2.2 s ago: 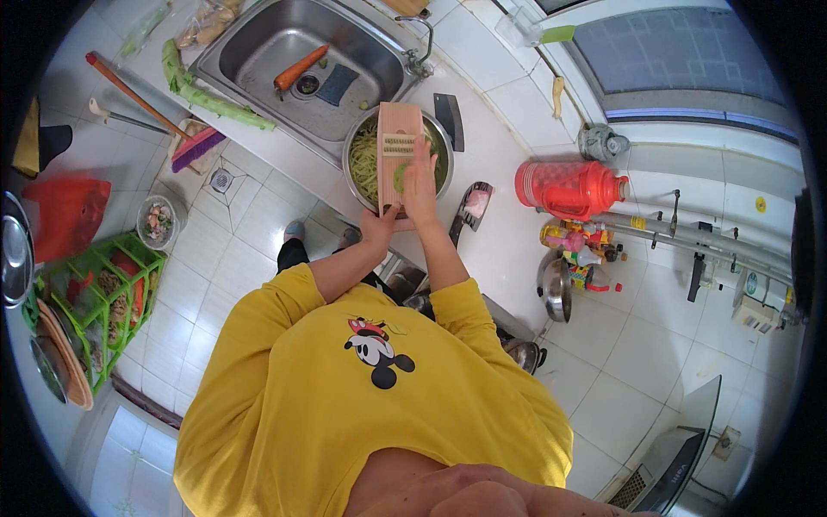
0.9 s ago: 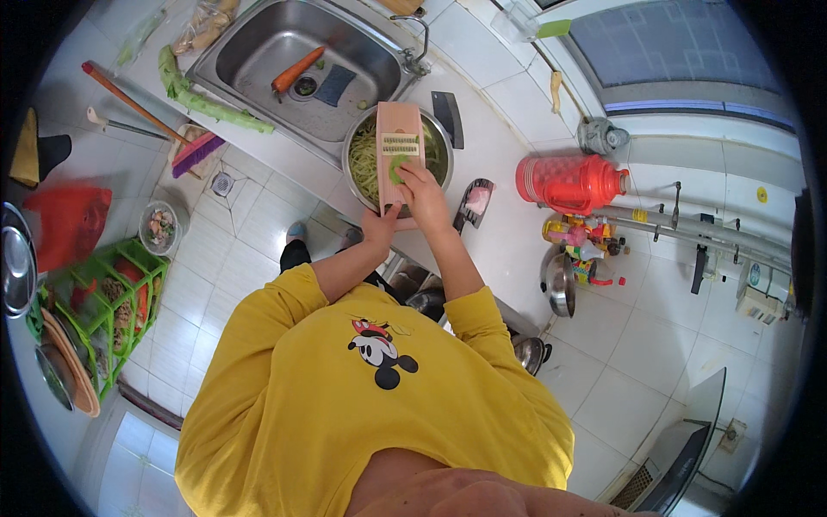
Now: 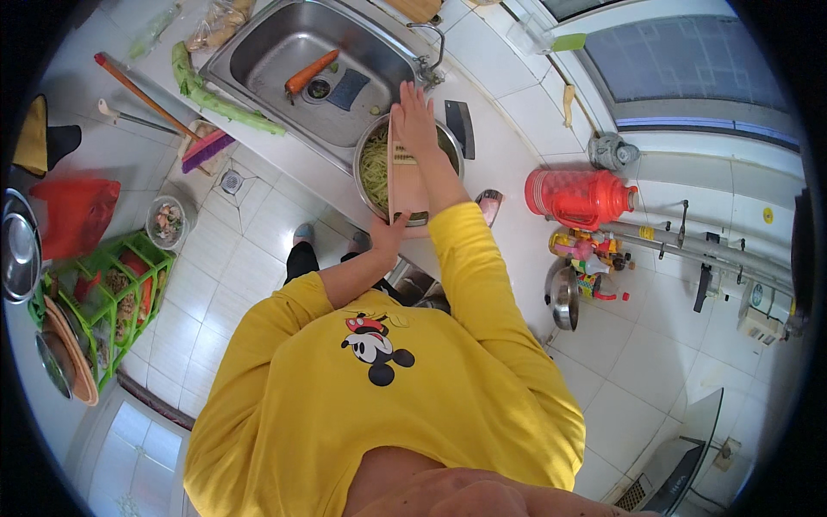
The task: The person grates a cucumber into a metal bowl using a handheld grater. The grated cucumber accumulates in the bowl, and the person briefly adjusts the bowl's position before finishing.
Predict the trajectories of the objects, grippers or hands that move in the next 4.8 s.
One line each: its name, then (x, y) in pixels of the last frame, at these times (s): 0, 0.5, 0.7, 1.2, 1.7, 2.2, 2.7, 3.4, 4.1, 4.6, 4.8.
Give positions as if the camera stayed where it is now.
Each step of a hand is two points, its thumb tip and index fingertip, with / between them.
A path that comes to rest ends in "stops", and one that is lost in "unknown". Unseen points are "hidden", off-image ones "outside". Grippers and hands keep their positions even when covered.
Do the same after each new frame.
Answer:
pink handheld grater: (408, 162) (411, 166) (411, 167) (409, 167) (406, 165) (410, 170) (411, 169) (403, 194) (397, 180) (413, 194) (405, 187)
green cucumber piece: (411, 129) (411, 188) (411, 187) (412, 170) (413, 147) (413, 127) (413, 133) stops
left hand: (408, 208)/(399, 212) (406, 214)/(399, 210) (408, 213)/(402, 208) (406, 209)/(400, 212) (408, 211)/(397, 219) (408, 210)/(395, 214) (407, 207)/(395, 211) (378, 223)/(381, 226) (365, 206)/(365, 212) (377, 213)/(381, 218) (369, 201)/(373, 207)
right hand: (394, 107)/(406, 83) (414, 183)/(428, 159) (409, 203)/(416, 184) (404, 171)/(415, 144) (402, 126)/(412, 105) (412, 134)/(416, 119) (432, 155)/(434, 145) (427, 155)/(432, 147) (431, 203)/(433, 189) (415, 183)/(429, 161) (411, 178)/(424, 159)

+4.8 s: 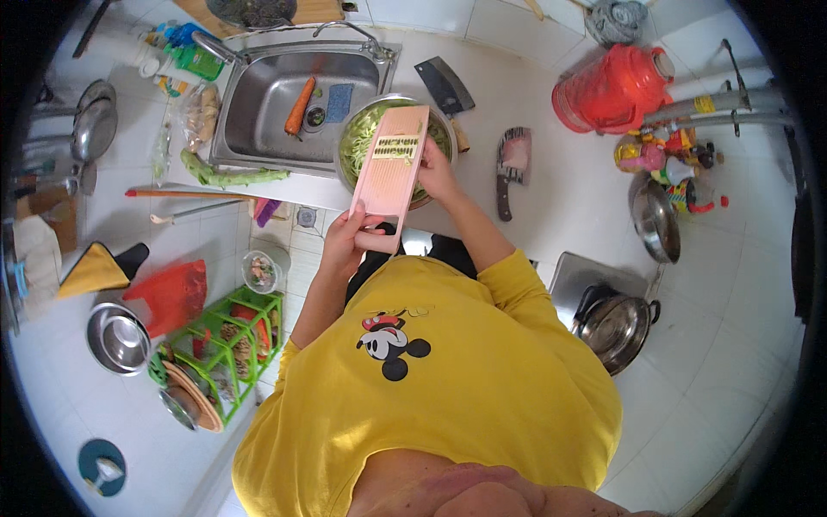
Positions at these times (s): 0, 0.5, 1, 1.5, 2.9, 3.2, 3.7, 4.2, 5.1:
pink handheld grater: (390, 174) (375, 175) (371, 166) (369, 162) (361, 171) (354, 182) (347, 187) (339, 194) (375, 176)
green cucumber piece: (394, 116) (394, 116) (394, 116) (394, 116) (394, 116) (394, 116) (394, 116) (394, 115) (427, 149)
left hand: (356, 205)/(370, 206) (333, 190)/(345, 195) (335, 192)/(342, 199) (339, 197)/(344, 201) (329, 197)/(337, 204) (322, 200)/(328, 210) (312, 205)/(319, 215) (306, 215)/(313, 221) (351, 207)/(358, 209)
right hand: (402, 161)/(407, 136) (399, 167)/(396, 155) (406, 168)/(412, 159) (383, 174)/(389, 169) (415, 166)/(398, 148) (396, 173)/(374, 157) (411, 172)/(397, 158) (397, 125)/(392, 116) (432, 157)/(438, 140)

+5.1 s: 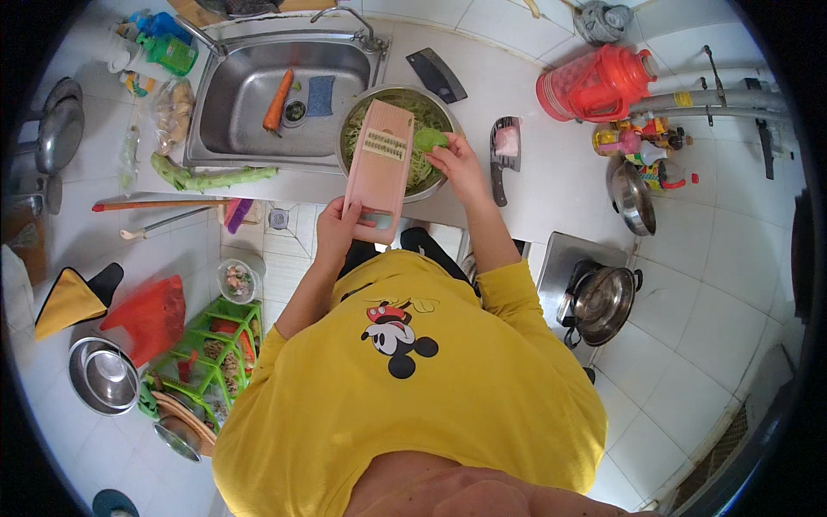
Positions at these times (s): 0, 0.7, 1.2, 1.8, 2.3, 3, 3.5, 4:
green cucumber piece: (430, 140) (403, 160) (399, 153) (405, 141) (410, 128) (398, 163) (394, 164) (394, 151)
left hand: (357, 200)/(362, 202) (381, 201)/(380, 200) (379, 201)/(364, 177) (377, 203)/(369, 175) (373, 206)/(369, 175) (371, 209)/(366, 178) (369, 209)/(363, 180) (366, 212)/(362, 185)
right hand: (435, 147)/(439, 130) (407, 173)/(411, 155) (406, 162)/(413, 150) (409, 155)/(418, 143) (410, 140)/(420, 130) (401, 177)/(408, 161) (394, 178)/(401, 160) (394, 165)/(404, 147)

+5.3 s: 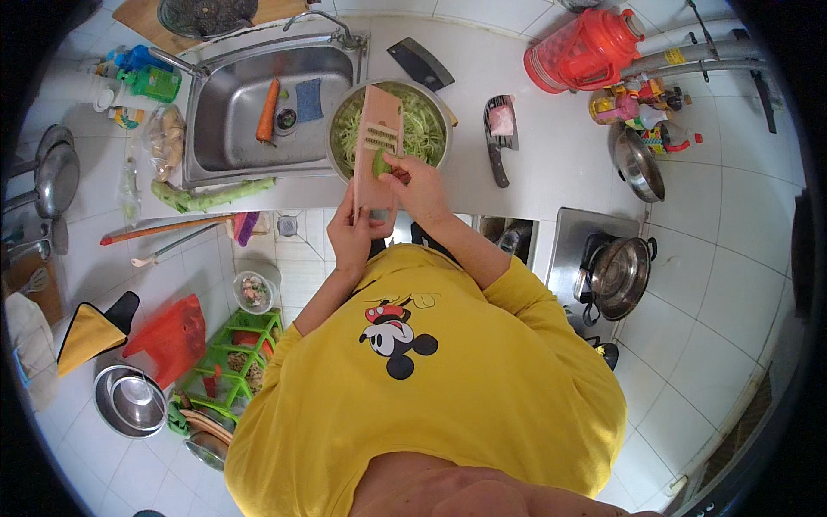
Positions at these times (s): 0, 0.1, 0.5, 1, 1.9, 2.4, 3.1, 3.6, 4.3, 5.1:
green cucumber piece: (380, 163) (383, 145) (381, 165) (378, 169) (394, 126) (388, 154) (384, 153) (390, 138) (384, 126) (382, 155)
right hand: (386, 174)/(389, 156) (387, 159)/(392, 142) (388, 175)/(389, 156) (383, 181)/(383, 162) (398, 135)/(401, 120) (392, 168)/(397, 152) (387, 166)/(392, 150) (395, 152)/(397, 135) (392, 133)/(396, 121) (389, 162)/(390, 151)

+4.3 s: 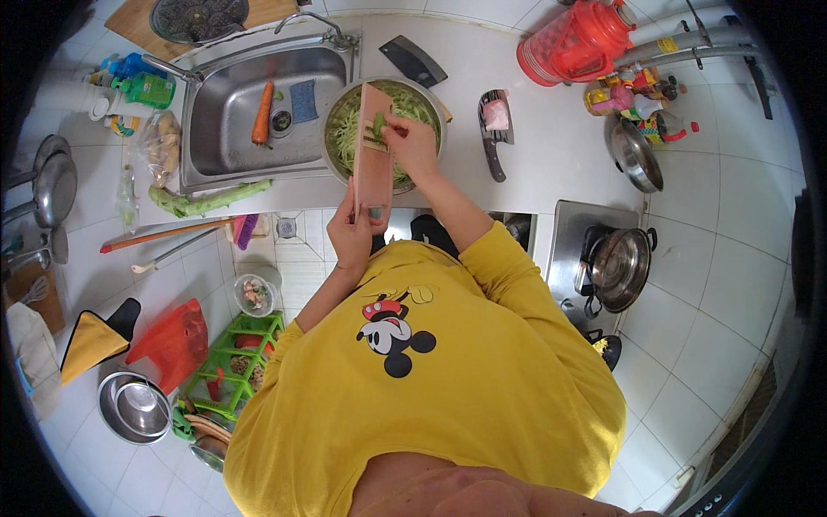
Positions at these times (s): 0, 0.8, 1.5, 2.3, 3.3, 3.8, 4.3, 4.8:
green cucumber piece: (379, 124) (377, 153) (380, 145) (388, 153) (383, 134) (379, 132) (386, 132) (380, 152)
right hand: (386, 131)/(390, 119) (384, 160)/(385, 149) (383, 157)/(388, 142) (393, 165)/(395, 144) (390, 139)/(392, 127) (385, 138)/(387, 126) (392, 138)/(391, 127) (385, 158)/(387, 148)

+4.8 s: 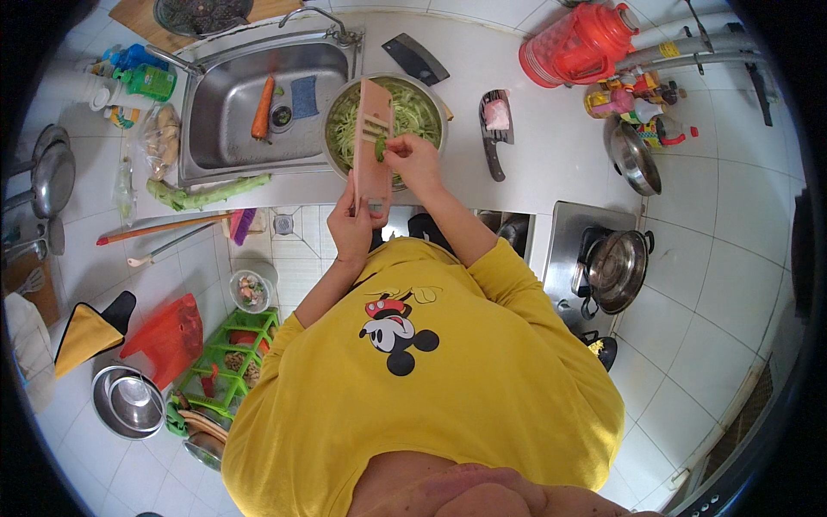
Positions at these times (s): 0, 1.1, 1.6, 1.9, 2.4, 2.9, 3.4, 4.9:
green cucumber piece: (380, 149) (384, 132) (378, 157) (383, 138) (385, 150) (384, 141) (385, 136) (382, 157)
right hand: (386, 154)/(388, 145) (392, 135)/(396, 129) (384, 162)/(387, 154) (389, 143)/(393, 137) (392, 151)/(394, 145) (388, 145)/(391, 139) (390, 139)/(394, 133) (388, 158)/(395, 150)

